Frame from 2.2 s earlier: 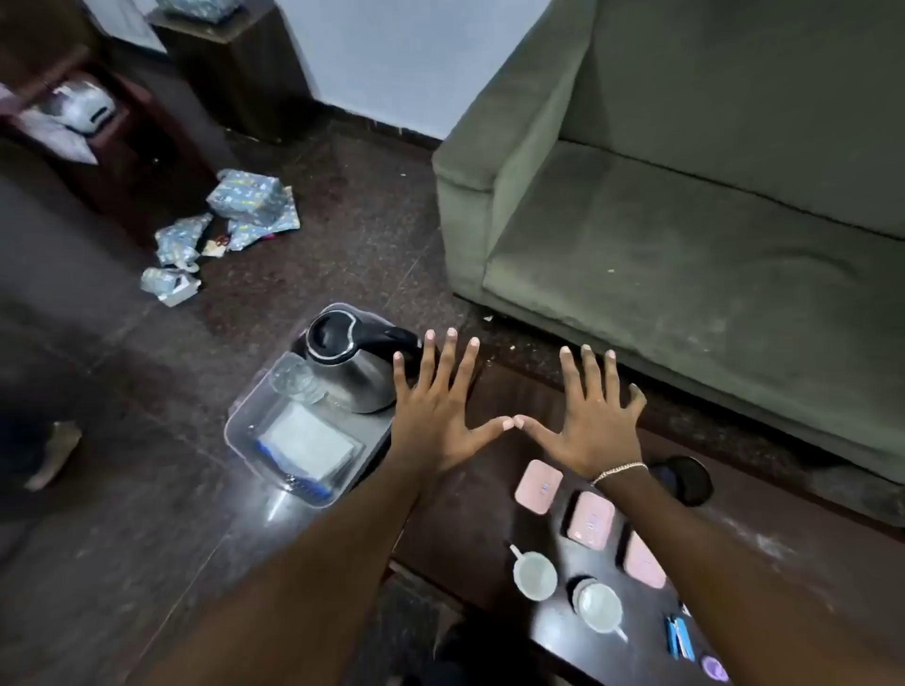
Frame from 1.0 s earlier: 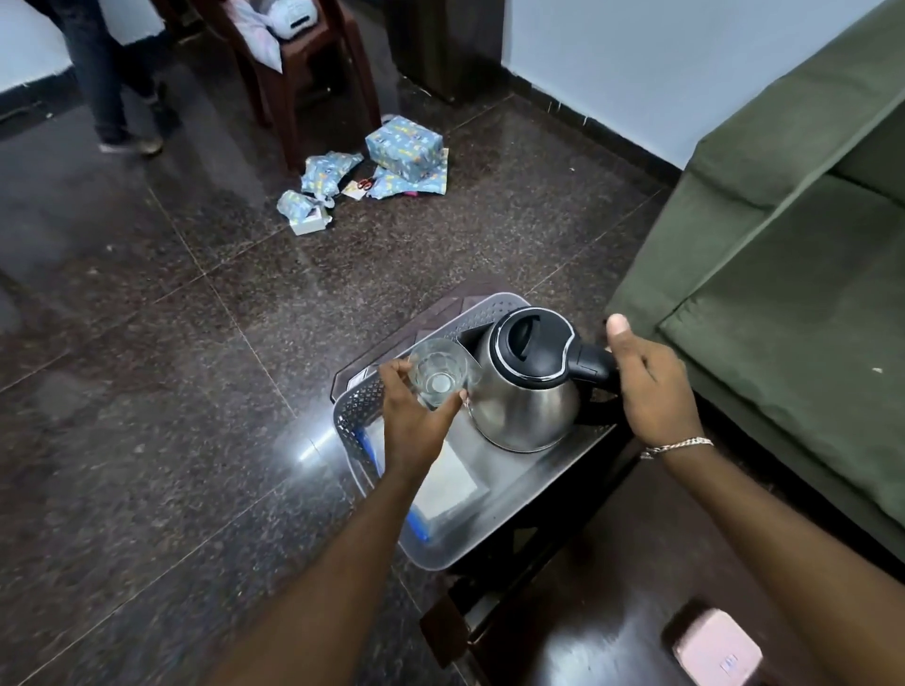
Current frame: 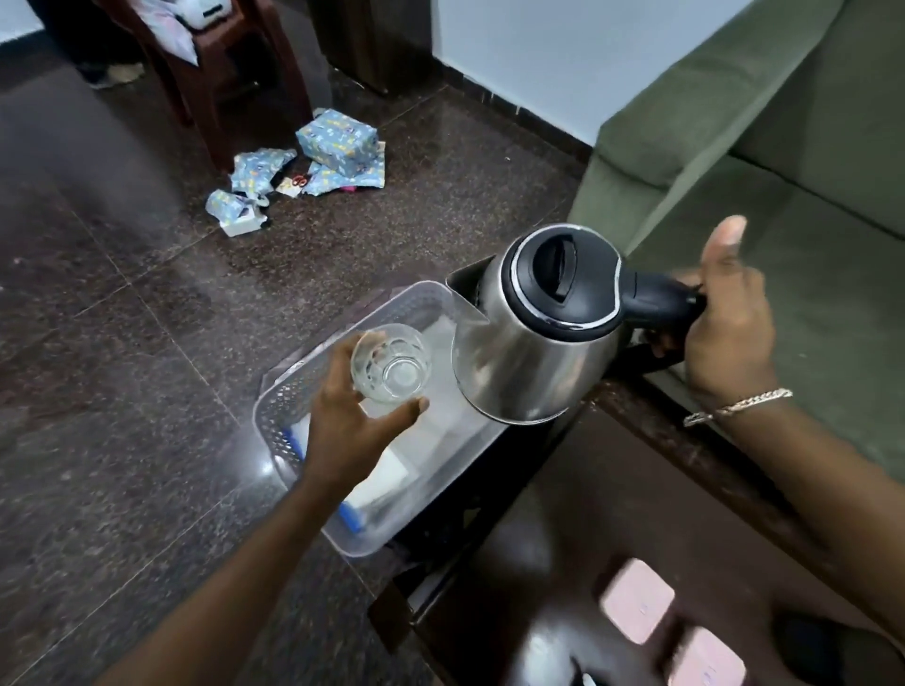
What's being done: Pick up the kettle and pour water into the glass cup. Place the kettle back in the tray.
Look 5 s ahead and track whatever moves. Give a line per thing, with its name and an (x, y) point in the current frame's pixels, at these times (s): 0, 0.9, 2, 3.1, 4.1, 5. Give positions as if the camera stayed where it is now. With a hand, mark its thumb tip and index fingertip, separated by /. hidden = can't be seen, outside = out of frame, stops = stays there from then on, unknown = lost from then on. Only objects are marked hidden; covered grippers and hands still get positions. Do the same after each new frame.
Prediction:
steel kettle with black handle: (544, 325) outside outside outside outside (867, 465)
clear glass cup: (392, 365) (764, 553) (746, 563) (737, 559) (735, 558) (721, 563)
left hand: (428, 400)/(379, 338) (762, 596)/(754, 522) (747, 607)/(742, 533) (747, 607)/(739, 534) (770, 630)/(736, 515) (647, 551)/(611, 419)
right hand: (725, 216)/(664, 324) outside outside outside outside outside

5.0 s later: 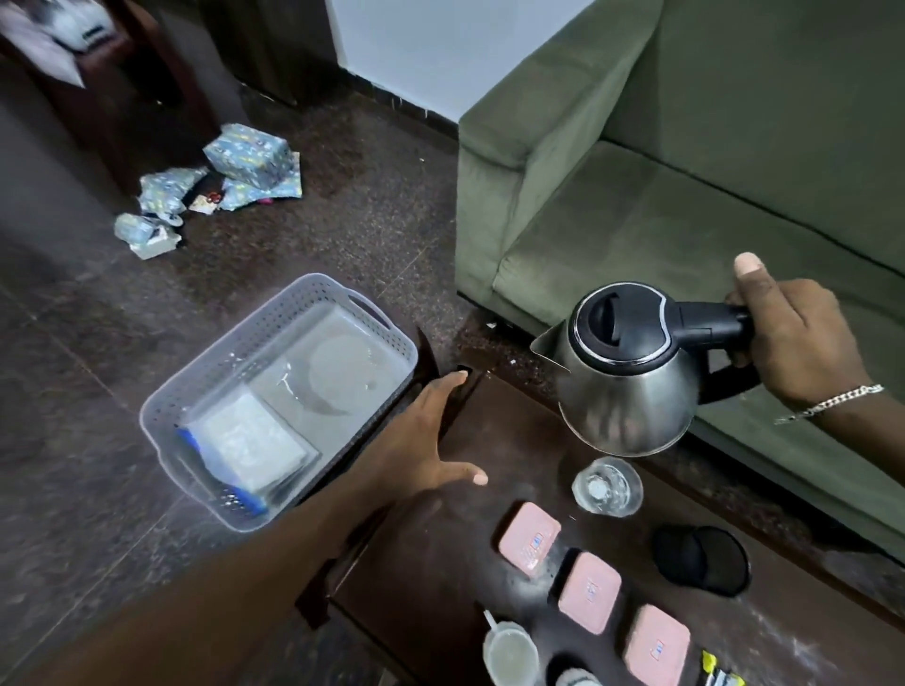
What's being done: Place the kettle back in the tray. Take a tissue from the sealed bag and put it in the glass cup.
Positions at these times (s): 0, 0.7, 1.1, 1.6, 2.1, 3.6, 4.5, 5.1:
steel kettle with black handle: (625, 368) (353, 287) (312, 328) (324, 337) stops
clear bag with blue zip: (247, 448) (247, 448) (247, 448) (247, 448) (255, 454) (688, 499) (840, 594) (815, 580)
white tissue: (252, 443) (252, 443) (252, 443) (252, 443) (257, 449) (706, 503) (821, 629) (799, 630)
left hand: (491, 476)/(463, 371) (271, 427)/(226, 342) (278, 435)/(235, 361) (269, 461)/(243, 376) (246, 433)/(218, 379) (648, 462)/(635, 474) (851, 545)/(792, 556) (797, 544)/(807, 561)
right hand: (743, 259)/(739, 343) (421, 168)/(432, 251) (361, 240)/(379, 300) (374, 254)/(386, 308) (339, 318)/(365, 296) (721, 515)/(714, 553) (830, 568)/(830, 588) (810, 557)/(797, 567)

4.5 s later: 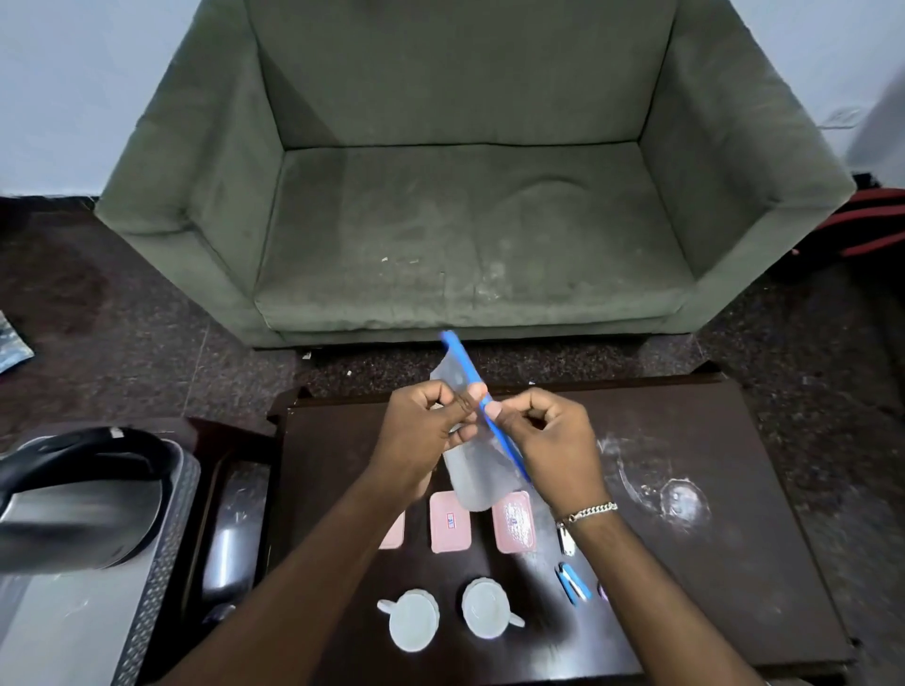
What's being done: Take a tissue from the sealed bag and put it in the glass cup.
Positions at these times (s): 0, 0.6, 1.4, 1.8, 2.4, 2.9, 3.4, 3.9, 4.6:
clear bag with blue zip: (478, 429) (477, 426) (470, 403) (473, 394) (518, 367) (531, 385) (524, 375) (508, 373) (454, 383)
white tissue: (477, 460) (482, 466) (457, 451) (456, 390) (492, 347) (506, 358) (502, 344) (487, 346) (452, 384)
left hand: (484, 388)/(463, 419) (474, 405)/(481, 413) (458, 401)/(458, 404) (421, 395)/(438, 360) (487, 449)/(509, 390) (486, 451)/(490, 398) (482, 437)/(491, 384) (480, 444)/(492, 391) (425, 409)/(432, 363)
right hand: (491, 409)/(494, 422) (490, 407)/(482, 421) (487, 398)/(483, 400) (519, 400)/(527, 407) (502, 365)/(509, 359) (502, 446)/(514, 441) (498, 375)/(498, 391) (503, 376)/(494, 398) (465, 394)/(475, 406)

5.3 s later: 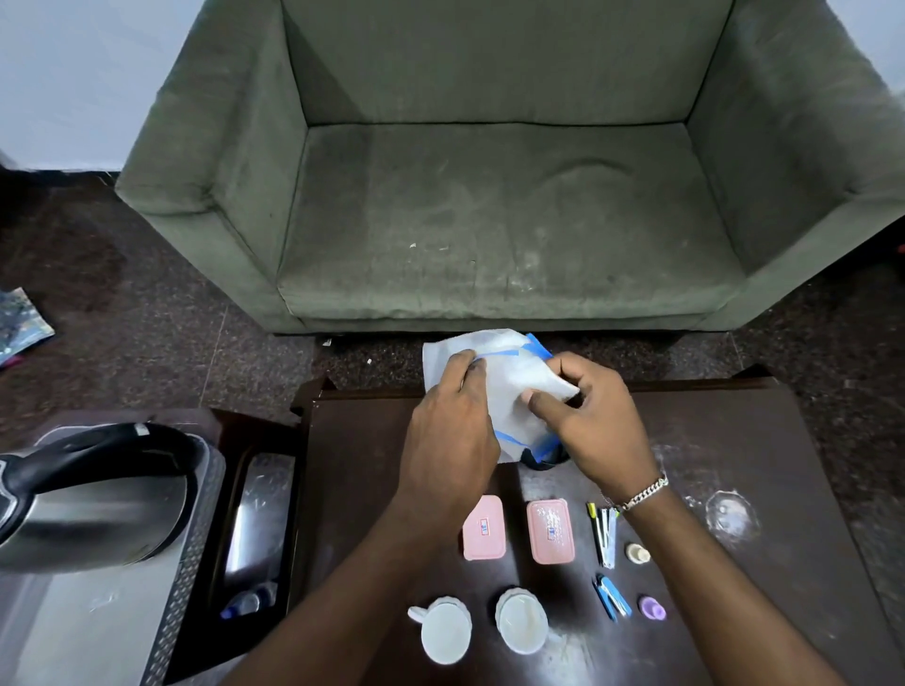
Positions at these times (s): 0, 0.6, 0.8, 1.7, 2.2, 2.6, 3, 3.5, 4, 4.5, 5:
clear bag with blue zip: (488, 389) (494, 406) (470, 399) (462, 404) (460, 414) (459, 419) (455, 419) (462, 374) (476, 382) (504, 371) (510, 381)
white tissue: (520, 396) (520, 400) (533, 399) (642, 340) (577, 426) (563, 431) (547, 434) (561, 432) (574, 431) stops
left hand: (469, 413)/(477, 358) (448, 422)/(462, 368) (431, 423)/(446, 378) (413, 422)/(428, 375) (412, 436)/(427, 391) (415, 438)/(428, 395) (413, 427)/(422, 390) (421, 360)/(414, 348) (435, 389)/(392, 301) (467, 396)/(462, 319) (466, 390)/(458, 335)
right hand: (524, 392)/(532, 396) (533, 390)/(509, 344) (557, 388)/(536, 333) (656, 342)/(643, 302) (600, 430)/(587, 413) (589, 429)/(565, 417) (558, 431)/(557, 411) (455, 458)/(485, 400) (539, 349)/(549, 363) (591, 305)/(622, 255) (563, 387)/(570, 335)

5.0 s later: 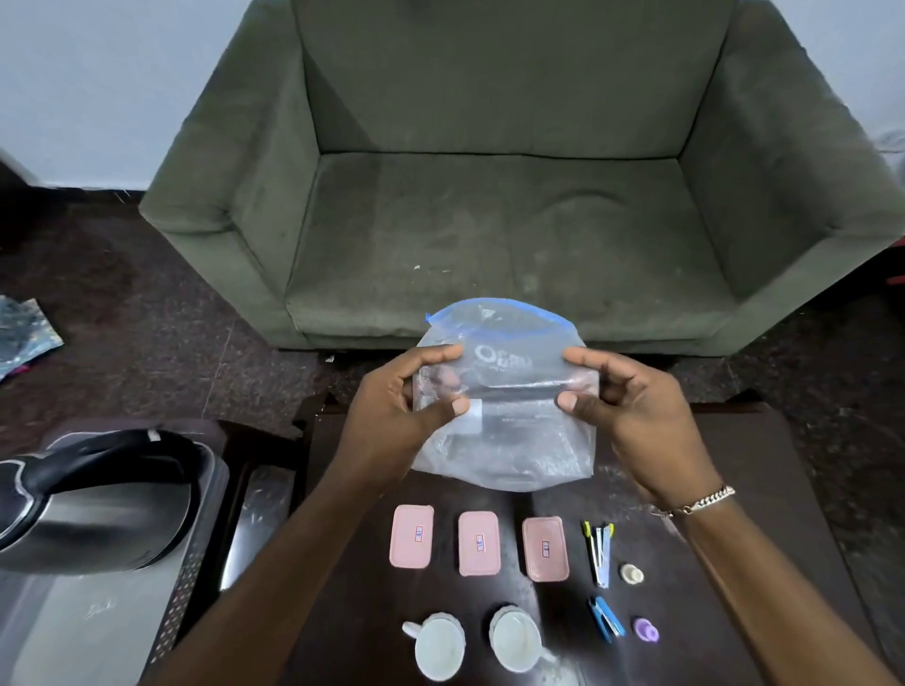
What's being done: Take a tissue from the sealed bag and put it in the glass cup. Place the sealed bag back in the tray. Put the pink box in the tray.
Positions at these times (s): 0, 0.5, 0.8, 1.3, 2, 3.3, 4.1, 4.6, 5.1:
clear bag with blue zip: (506, 396) (514, 424) (464, 442) (241, 522) (122, 622) (34, 649) outside stops
pink box: (412, 536) (412, 536) (412, 536) (412, 536) (412, 536) (412, 536) (416, 537) (398, 546) (48, 642)
pink box: (479, 543) (479, 543) (479, 543) (479, 543) (479, 543) (479, 543) (475, 541) (457, 536) (173, 602)
left hand: (464, 403)/(458, 351) (444, 382)/(434, 398) (392, 396)/(378, 409) (155, 521)/(146, 505) (16, 623)/(35, 608) (136, 628)/(136, 605) (410, 577)/(417, 494) (392, 580)/(399, 500) outside/(44, 578)
right hand: (556, 402)/(563, 354) (569, 394)/(576, 406) (523, 397)/(527, 407) (285, 493)/(269, 488) (146, 587)/(137, 587) (183, 602)/(196, 569) (477, 590)/(475, 517) (452, 580)/(457, 500) (120, 685)/(157, 559)

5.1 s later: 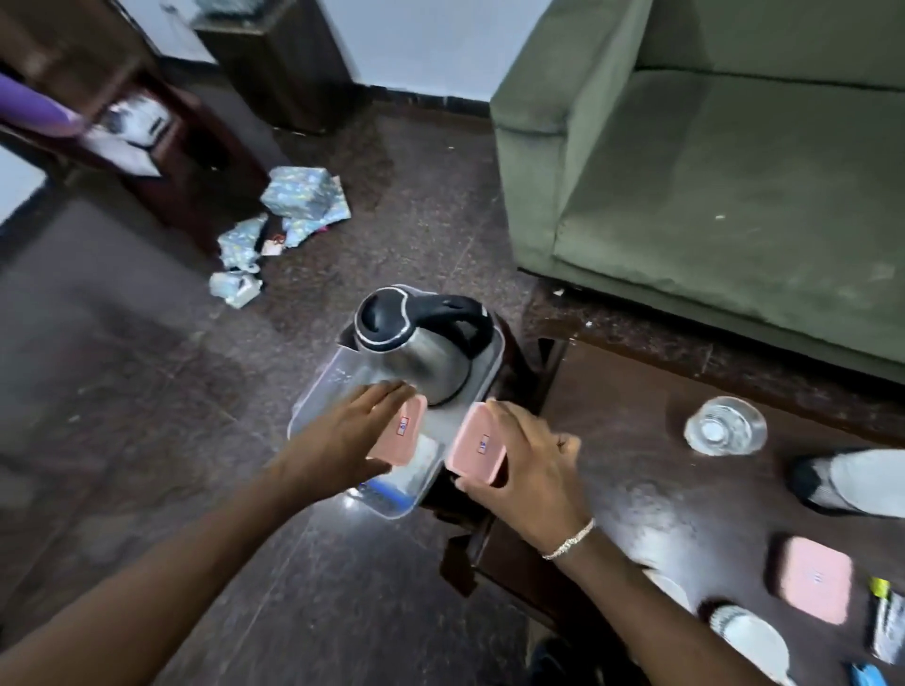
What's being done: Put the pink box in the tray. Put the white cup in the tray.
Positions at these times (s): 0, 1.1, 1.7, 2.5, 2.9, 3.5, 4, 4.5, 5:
pink box: (399, 429) (369, 441) stops
pink box: (478, 443) (405, 452) stops
pink box: (814, 579) (814, 579) (794, 569) (789, 557) (571, 459) (326, 421) (332, 418) (333, 413) (348, 424)
bunch of yellow-capped pens: (888, 618) (888, 618) (888, 618) (874, 590) (666, 498) (399, 433) (398, 455) stops
left hand: (390, 468)/(407, 383) (357, 487)/(386, 397) (697, 563)/(698, 475) (776, 588)/(811, 519) (568, 500)/(591, 416) (319, 453)/(343, 385) (324, 442)/(351, 387) (323, 453)/(351, 386) (607, 566)/(601, 506)
right hand: (457, 484)/(485, 405) (388, 494)/(425, 423) (782, 569)/(813, 526) (869, 602)/(899, 596) (651, 488)/(673, 472) (392, 428)/(405, 424) (405, 431)/(416, 430) (427, 435)/(448, 428) (714, 593)/(727, 575)

